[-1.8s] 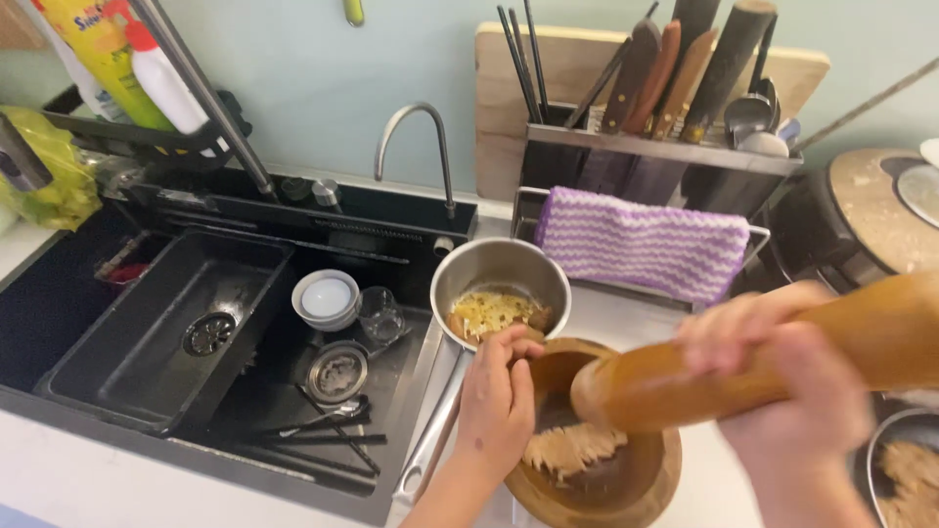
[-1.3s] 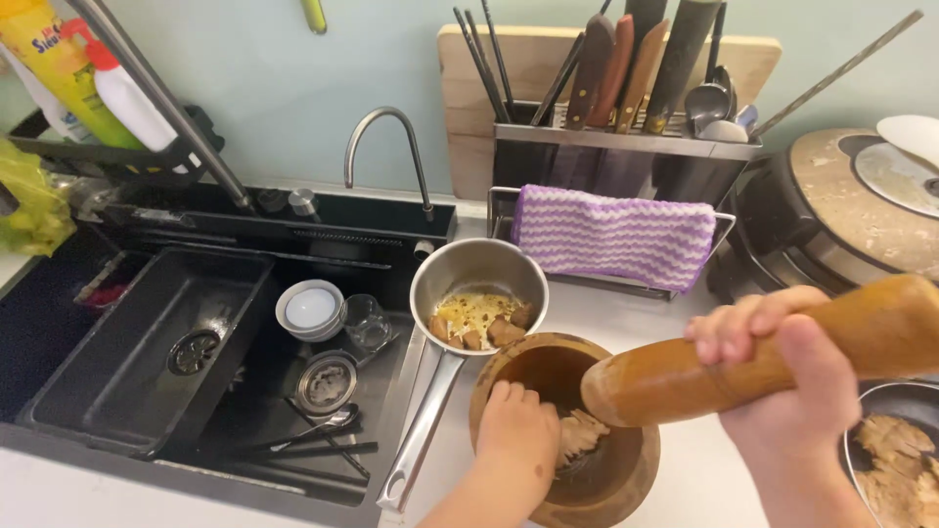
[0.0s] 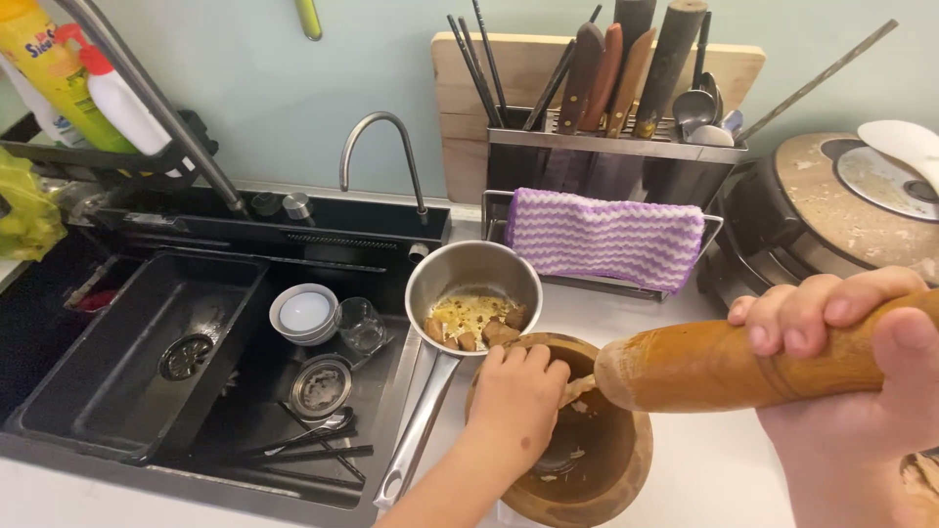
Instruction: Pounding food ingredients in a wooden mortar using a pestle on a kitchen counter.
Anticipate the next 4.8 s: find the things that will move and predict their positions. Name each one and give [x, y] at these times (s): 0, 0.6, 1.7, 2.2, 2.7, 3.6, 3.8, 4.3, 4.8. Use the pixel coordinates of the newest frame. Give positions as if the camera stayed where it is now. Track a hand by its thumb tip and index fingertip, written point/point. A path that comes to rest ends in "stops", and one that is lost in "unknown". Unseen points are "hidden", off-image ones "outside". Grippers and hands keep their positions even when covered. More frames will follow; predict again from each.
wooden pestle: [800, 356] [624, 366] [771, 340] [751, 347] [629, 380] [605, 377] [723, 334] [748, 328] [727, 351]
flattened shredded piece of meat: [577, 390] hidden [523, 420] stops
left hand: [549, 403]/[554, 383] [489, 375]/[501, 344] [486, 376]/[500, 347] [487, 381]/[504, 351] [488, 384]/[508, 358] [476, 375]/[489, 339] [476, 381]/[489, 346] [480, 381]/[491, 347] [482, 384]/[496, 350]
right hand: [901, 332]/[836, 352] [614, 330]/[612, 333] [865, 315]/[797, 339] [754, 329]/[721, 343] [617, 352]/[620, 354] [593, 347]/[599, 342] [754, 296]/[726, 322] [768, 306]/[742, 317] [714, 331]/[694, 334]

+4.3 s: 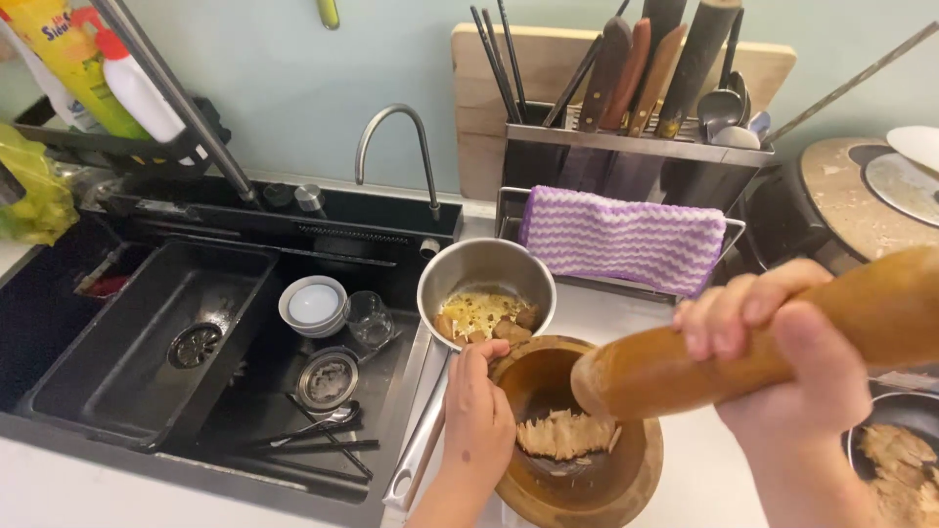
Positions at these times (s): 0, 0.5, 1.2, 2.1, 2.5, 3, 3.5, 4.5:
wooden pestle: [770, 340] [745, 362] [742, 361] [910, 445] outside outside outside [837, 443]
flattened shredded piece of meat: [566, 434] [566, 434] [566, 434] [635, 475] [668, 503] outside outside hidden
left hand: [487, 384]/[500, 350] [489, 388]/[504, 353] [488, 389]/[504, 356] [579, 465]/[572, 444] [572, 474]/[568, 446] [742, 416]/[723, 387] [897, 477]/[858, 417] [556, 373]/[549, 355]
right hand: [792, 318]/[764, 328] [733, 342]/[711, 344] [736, 330]/[722, 340] outside outside outside outside outside/[899, 413]

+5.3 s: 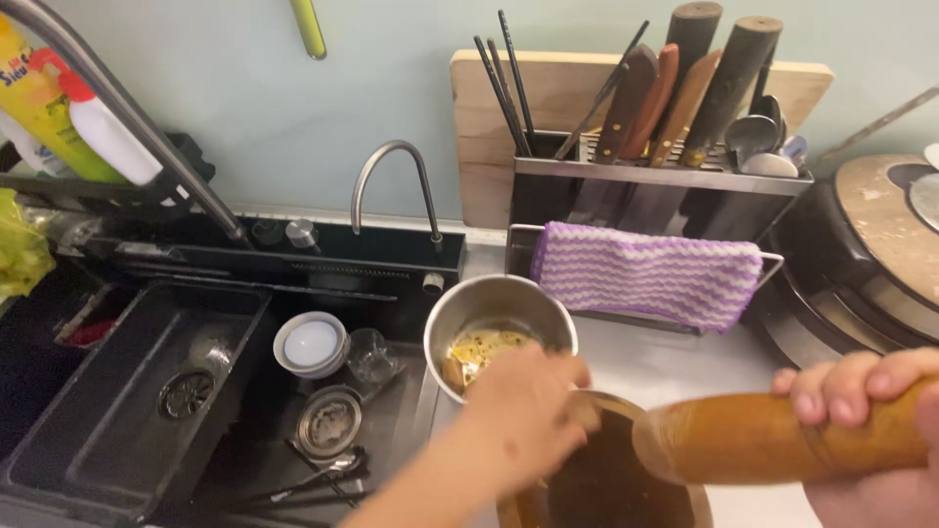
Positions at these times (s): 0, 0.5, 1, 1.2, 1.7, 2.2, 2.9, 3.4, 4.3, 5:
wooden pestle: [822, 436] [851, 408] [837, 441] [666, 457] [722, 450] [787, 461] [872, 472] [804, 474] [732, 482] [741, 490]
small brown chunk of meat: [582, 415] [585, 515] [585, 515] [585, 515] [585, 515] [585, 515] [617, 486] [619, 507] [609, 511] [606, 509]
left hand: [583, 436]/[577, 391] [530, 445]/[543, 419] [519, 455]/[534, 418] [527, 454]/[541, 420] [531, 462]/[555, 425] [561, 456]/[580, 435] [608, 483]/[592, 464] [581, 480]/[577, 472] [571, 477]/[580, 474] [572, 468]/[577, 468]
right hand: outside/[879, 421] outside outside/[899, 433] [640, 439]/[644, 427] [705, 424]/[702, 413] [786, 445]/[768, 449] [930, 461]/[890, 471] [802, 442]/[788, 451] [696, 457]/[704, 454] [703, 466]/[706, 462]

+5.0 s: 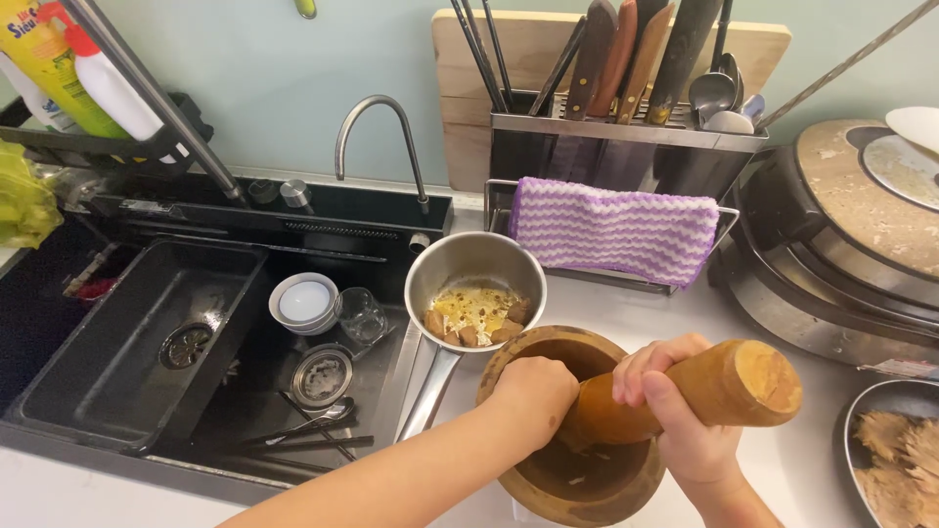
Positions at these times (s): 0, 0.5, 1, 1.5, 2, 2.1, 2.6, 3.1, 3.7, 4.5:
wooden pestle: [679, 396] [709, 378] [649, 375] [684, 357] [735, 351] [761, 336] [757, 360] [660, 391] [750, 393] [692, 356]
small brown chunk of meat: [572, 440] [556, 430] stops
left hand: [544, 407]/[549, 408] [475, 306]/[482, 292] [522, 364]/[531, 321] [498, 376]/[524, 342] [496, 374]/[522, 348] [499, 376]/[525, 348] [497, 377]/[525, 354] [495, 378]/[524, 354] [493, 385]/[516, 364] [501, 380]/[520, 372]
right hand: [647, 377]/[652, 375] [695, 356]/[692, 356] [670, 344]/[657, 345] [685, 327]/[674, 340] [801, 313]/[765, 335] [807, 320]/[773, 344] [694, 356]/[679, 371] [746, 345]/[727, 356] [863, 367]/[804, 388] [702, 331]/[694, 342]

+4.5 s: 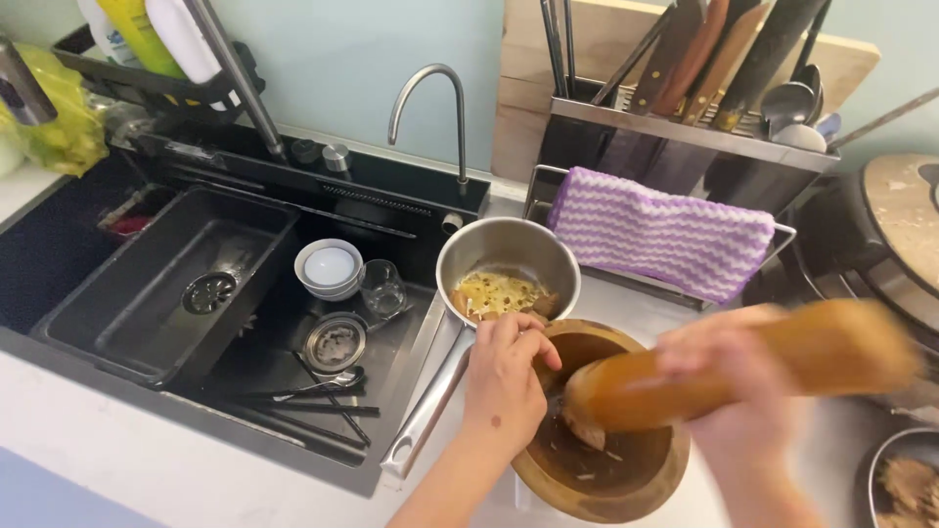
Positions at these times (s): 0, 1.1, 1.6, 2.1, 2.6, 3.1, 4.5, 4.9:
wooden pestle: [737, 370] [809, 385] [673, 376] [705, 376] [775, 375] [802, 371] [787, 377] [812, 382]
small brown chunk of meat: [585, 431] [585, 431] [585, 431] [585, 431] [585, 431] [595, 445] [614, 446] [614, 446]
left hand: [524, 369]/[547, 363] [528, 367]/[550, 366] [522, 365]/[545, 362] [523, 367]/[546, 365] [535, 369]/[546, 361] [565, 435]/[577, 416] [519, 360]/[548, 346] [519, 362]/[548, 345]
right hand: [753, 345]/[740, 355] [701, 377]/[695, 373] [753, 331]/[726, 336] [697, 342]/[696, 342] [772, 347]/[757, 370] [837, 335]/[809, 357] [773, 358]/[745, 361] [924, 380]/[851, 386]

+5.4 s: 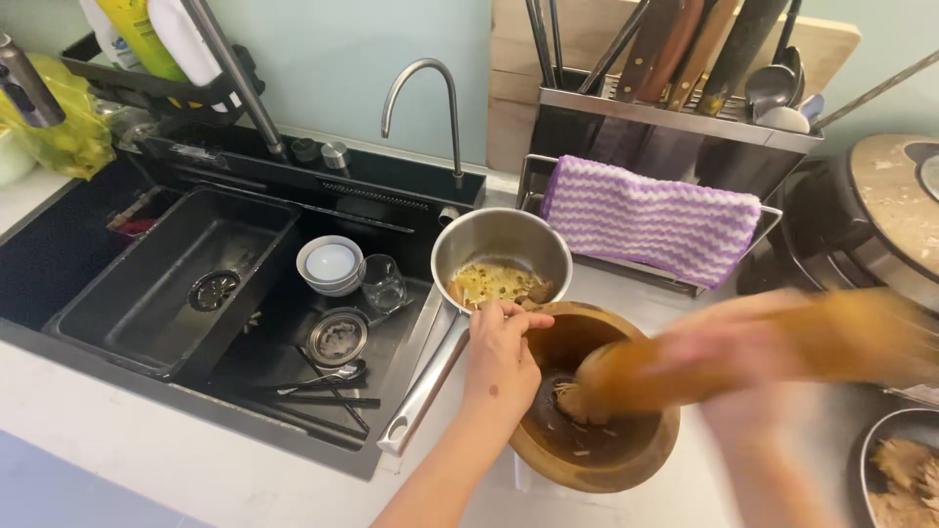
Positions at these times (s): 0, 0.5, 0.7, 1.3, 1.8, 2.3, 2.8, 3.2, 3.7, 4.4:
wooden pestle: [748, 355] [698, 352] [823, 321] [733, 337] [678, 351] [711, 332] [762, 339] [716, 351] [753, 331] [659, 353]
left hand: [518, 344]/[546, 323] [535, 333]/[562, 314] [534, 331]/[562, 316] [538, 331]/[564, 315] [537, 332]/[562, 317] [536, 333]/[561, 319] [533, 332]/[557, 316] [533, 333]/[558, 318] [534, 332]/[559, 318] [520, 333]/[552, 314]
right hand: [700, 334]/[694, 344] [707, 318]/[703, 334] [847, 309]/[801, 326] [672, 315]/[671, 318] [674, 322]/[674, 327] [717, 298]/[706, 319] [797, 322]/[762, 336] [730, 324]/[713, 338] [779, 307]/[748, 324] [650, 323]/[655, 325]

